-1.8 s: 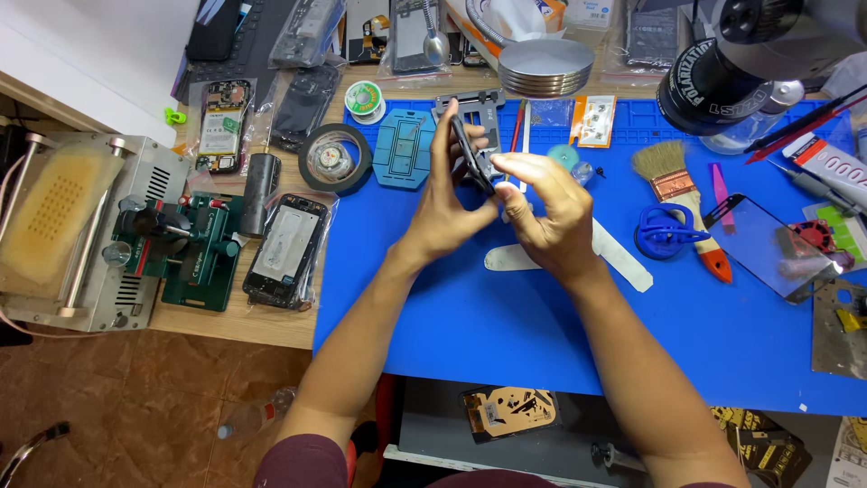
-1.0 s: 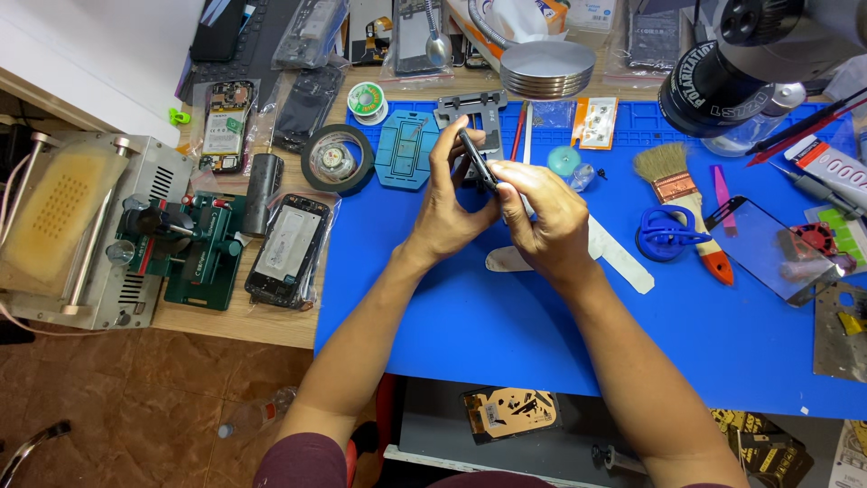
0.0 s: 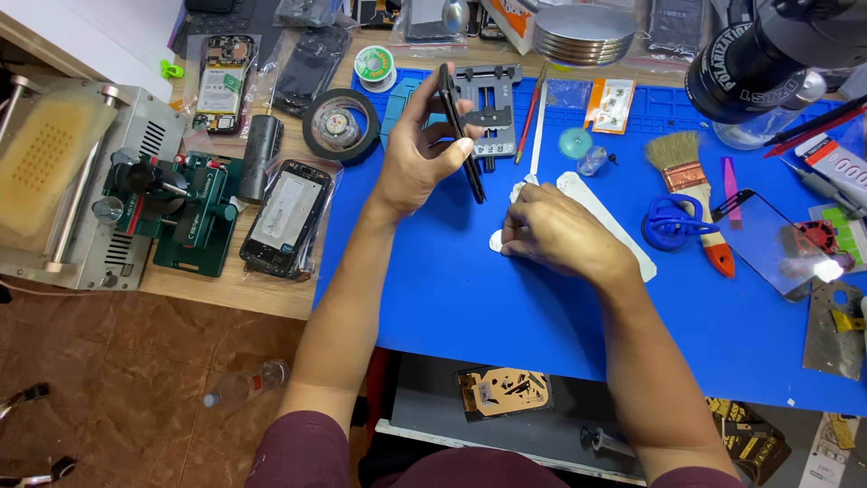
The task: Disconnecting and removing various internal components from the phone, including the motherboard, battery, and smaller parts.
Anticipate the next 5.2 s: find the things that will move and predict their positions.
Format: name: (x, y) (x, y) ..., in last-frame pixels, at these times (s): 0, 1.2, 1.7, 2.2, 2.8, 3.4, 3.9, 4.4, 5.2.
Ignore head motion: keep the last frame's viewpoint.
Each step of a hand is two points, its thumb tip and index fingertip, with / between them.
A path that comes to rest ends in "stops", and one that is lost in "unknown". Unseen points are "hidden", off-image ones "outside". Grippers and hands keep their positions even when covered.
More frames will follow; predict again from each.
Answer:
black smartphone: (461, 133) (457, 121) (461, 118) (466, 116) (471, 117) (471, 121) (476, 123) stops
left hand: (469, 142)/(448, 69) (444, 108)/(446, 84) (448, 112)/(441, 82) (455, 124)/(431, 73) (459, 136)/(423, 77) (456, 138)/(427, 81) (456, 134)/(433, 86) (442, 129)/(433, 88) (409, 122)/(431, 87)
right hand: (506, 253)/(511, 245) (517, 157)/(510, 149) (527, 151)/(521, 143) (536, 148)/(535, 126) (546, 142)/(545, 116) (544, 140)/(546, 117) (549, 138)/(547, 120) (554, 135)/(549, 119) (558, 135)/(553, 117)

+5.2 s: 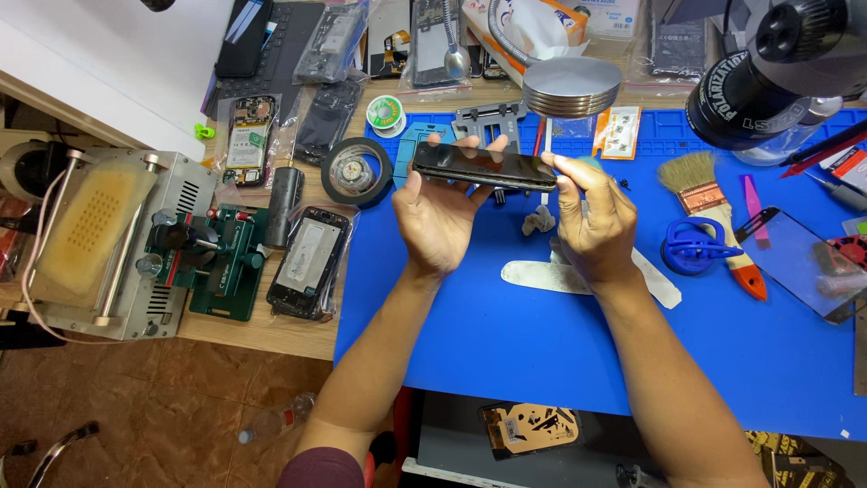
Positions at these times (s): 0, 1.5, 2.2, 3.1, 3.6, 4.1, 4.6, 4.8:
black smartphone: (484, 167) (489, 166) (490, 166) (461, 159) (462, 165) (467, 170) (474, 175) (475, 176)
left hand: (416, 173)/(434, 138) (426, 171)/(444, 148) (427, 170)/(443, 148) (498, 187)/(447, 142) (488, 180)/(466, 149) (481, 183)/(475, 153) (479, 191)/(482, 153) (479, 190)/(484, 156)
right hand: (559, 176)/(553, 159) (558, 169)/(550, 156) (560, 167)/(551, 156) (521, 190)/(517, 177) (522, 190)/(522, 177) (522, 190)/(527, 176) stops

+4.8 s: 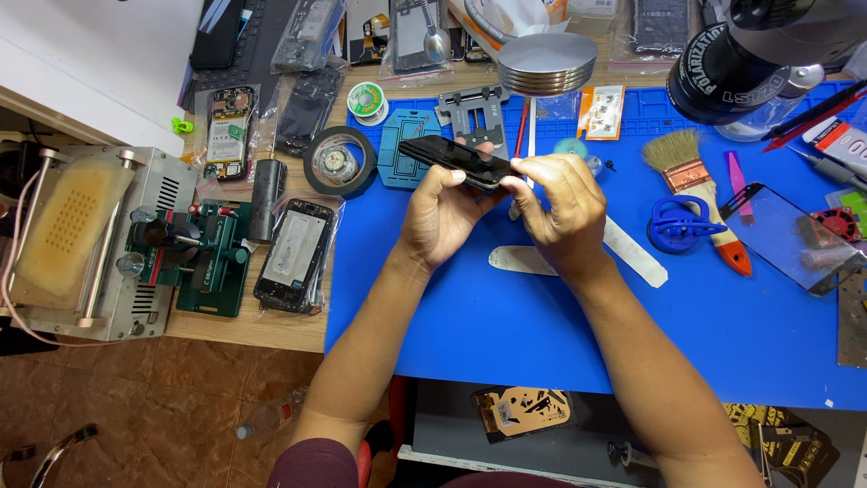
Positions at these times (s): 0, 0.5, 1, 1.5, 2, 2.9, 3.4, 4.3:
black smartphone: (457, 161) (422, 146) (415, 142) (411, 145) (437, 160) (456, 175) (427, 160) (422, 159)
flat silver pry blade: hidden (525, 263) (506, 261) (527, 214) (523, 200) (509, 226) (519, 191) (536, 192)
left hand: (462, 176)/(466, 141) (412, 160)/(431, 122) (420, 162)/(424, 113) (447, 165)/(401, 123) (469, 184)/(392, 133) (465, 172)/(423, 140) (463, 177)/(381, 138) (457, 172)/(382, 139)
right hand: (504, 177)/(511, 164) (509, 258)/(513, 237) (501, 271)/(506, 261) (513, 207)/(507, 206) (491, 209)/(500, 205) (491, 207)/(494, 214) (512, 194)/(510, 184) (516, 176)/(527, 181)

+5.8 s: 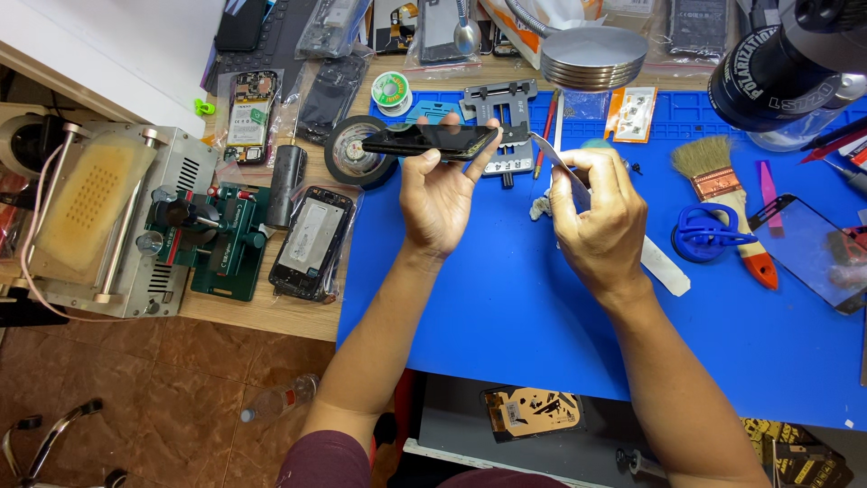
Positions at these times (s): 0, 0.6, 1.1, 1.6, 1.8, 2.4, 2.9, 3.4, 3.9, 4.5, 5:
black smartphone: (431, 141) (456, 149) (477, 172) (486, 187) (480, 187) (482, 202) (567, 186) (550, 194) (532, 199) (529, 206) (526, 206)
flat silver pry blade: (569, 176) (580, 174) (554, 240) (526, 240) (513, 247) (537, 316) (623, 192) (596, 165) (605, 164) (619, 208) (640, 268)
left hand: (439, 155)/(427, 121) (498, 176)/(422, 121) (496, 172)/(443, 133) (493, 170)/(461, 145) (488, 168)/(469, 157) (493, 161)/(496, 182) (560, 206)/(565, 158) (575, 218)/(534, 166) (568, 219)/(512, 179) (566, 227)/(533, 193) (555, 231)/(544, 189)
right hand: (560, 166)/(560, 163) (569, 167)/(563, 167) (533, 226)/(535, 235) (523, 239)/(518, 238) (516, 254)/(511, 249) (532, 259)/(524, 248) (568, 205)/(589, 181) (553, 195)/(568, 193) (576, 160)/(590, 161) (586, 192)/(586, 212) (599, 214)/(602, 229)

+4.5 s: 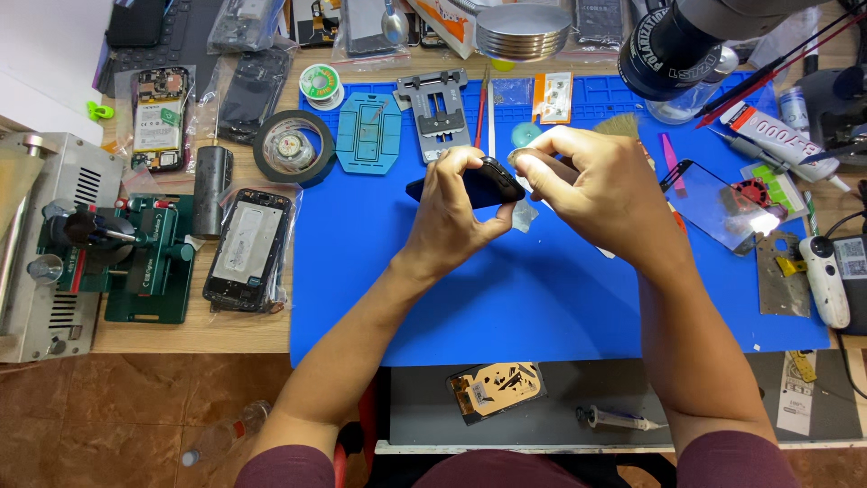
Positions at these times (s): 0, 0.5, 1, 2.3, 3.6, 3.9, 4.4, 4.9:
black smartphone: (474, 184) (471, 186) (456, 193) (450, 196) (443, 196) (443, 190) (463, 164) (472, 173)
flat silver pry blade: (558, 174) (580, 230) (532, 193) (525, 199) (521, 202) (520, 196) (536, 180) (548, 194)
left hand: (510, 202)/(477, 170) (500, 208)/(486, 166) (483, 220)/(473, 161) (481, 227)/(479, 168) (486, 214)/(468, 158) (489, 206)/(463, 150) (493, 179)/(442, 130) (502, 180)/(466, 149)
right hand: (528, 161)/(529, 181) (540, 184)/(544, 198) (508, 189)/(508, 198) (501, 207)/(502, 212) (491, 198)/(499, 208) (494, 191)/(497, 201) (512, 169)/(508, 174) (508, 165)/(513, 173)

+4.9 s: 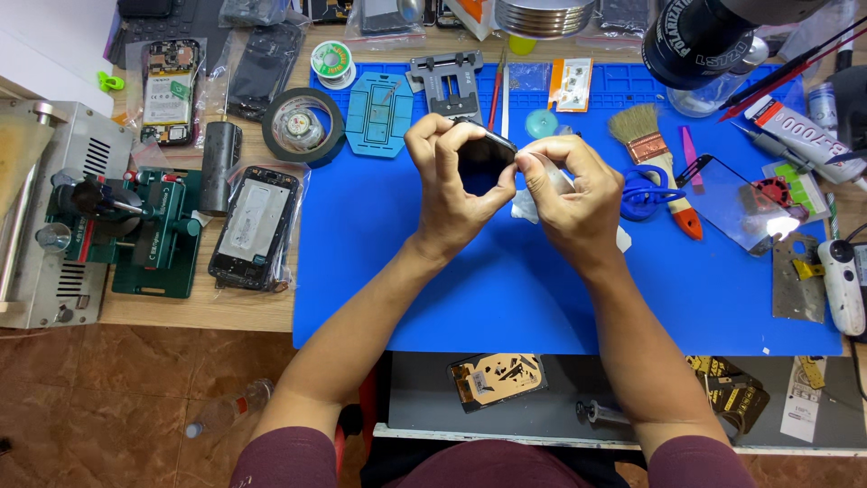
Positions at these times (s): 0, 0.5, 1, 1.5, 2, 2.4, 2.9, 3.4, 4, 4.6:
black smartphone: (484, 157) (486, 163) (481, 160) (473, 178) (472, 184) (472, 185) (473, 184) (473, 181) (479, 182) (480, 185)
flat silver pry blade: (561, 182) (561, 184) (561, 147) (556, 149) (543, 159) (543, 159) (538, 165) (530, 181) (545, 166) (553, 159)
left hand: (514, 166)/(479, 132) (512, 166)/(484, 135) (457, 127)/(502, 134) (457, 118)/(517, 154) (456, 122)/(514, 154) (456, 124)/(514, 163) (453, 125)/(511, 158) (449, 124)/(506, 156) (458, 124)/(515, 155) (460, 124)/(517, 161)
right hand: (521, 150)/(526, 158) (525, 148)/(528, 156) (534, 128)/(532, 135) (526, 133)/(531, 144) (516, 145)/(523, 155) (518, 145)/(523, 155) (511, 157)/(516, 168) (501, 177)/(505, 186) (515, 155)/(521, 165) (528, 146)/(527, 147)

